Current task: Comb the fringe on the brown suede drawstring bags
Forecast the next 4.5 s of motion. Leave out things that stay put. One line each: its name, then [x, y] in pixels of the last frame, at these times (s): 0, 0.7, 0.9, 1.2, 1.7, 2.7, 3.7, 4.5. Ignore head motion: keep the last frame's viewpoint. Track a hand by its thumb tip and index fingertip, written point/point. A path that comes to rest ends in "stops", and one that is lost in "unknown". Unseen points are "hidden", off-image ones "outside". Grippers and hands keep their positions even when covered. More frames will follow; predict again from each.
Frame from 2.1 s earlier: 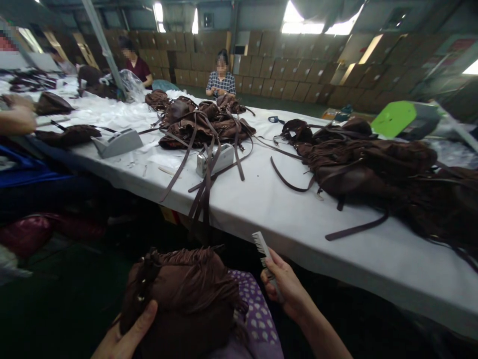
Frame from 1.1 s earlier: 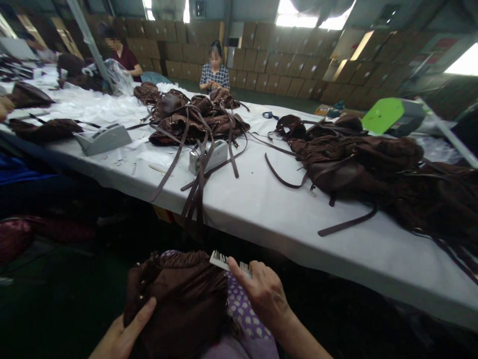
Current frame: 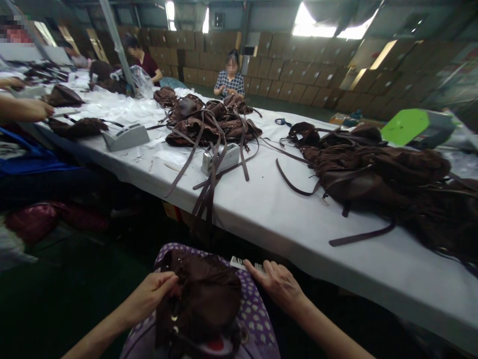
white plastic comb: [247, 265] [232, 262] [227, 266] [203, 274] [272, 240] [224, 255] [273, 264] [222, 262]
brown suede fringed bag: [199, 299] [206, 297] [190, 301] [179, 312] [171, 312] [185, 298] hidden [188, 301]
left hand: [183, 272]/[178, 296] [219, 273]/[220, 280] [197, 274]/[190, 288] [185, 292]/[177, 311] [175, 285]/[166, 304] [166, 281]/[171, 279] unknown
right hand: [266, 268]/[246, 259] [252, 267]/[234, 254] [250, 267]/[235, 254] [227, 273]/[214, 260] [286, 251]/[273, 239] [239, 266]/[232, 252] [286, 285]/[276, 262] [252, 281]/[233, 256]

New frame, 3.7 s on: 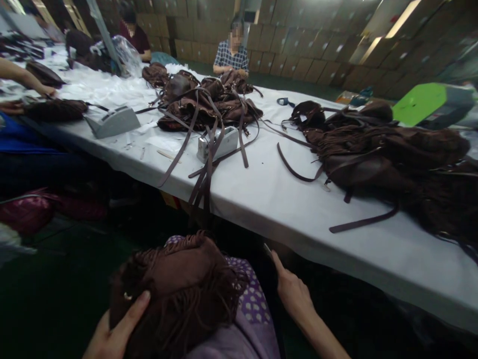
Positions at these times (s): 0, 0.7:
white plastic comb: [270, 252] [217, 253]
right hand: [282, 273]/[272, 250] [248, 271]/[229, 248]

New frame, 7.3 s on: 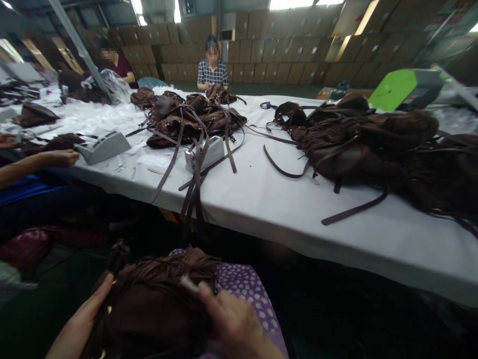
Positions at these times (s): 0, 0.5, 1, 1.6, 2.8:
white plastic comb: [193, 287] [235, 259] [230, 261] [221, 265] [246, 244]
right hand: [226, 298]/[213, 272] [262, 279]/[239, 256] [251, 266]/[237, 252] [240, 268]/[227, 256] [255, 254]/[246, 244]

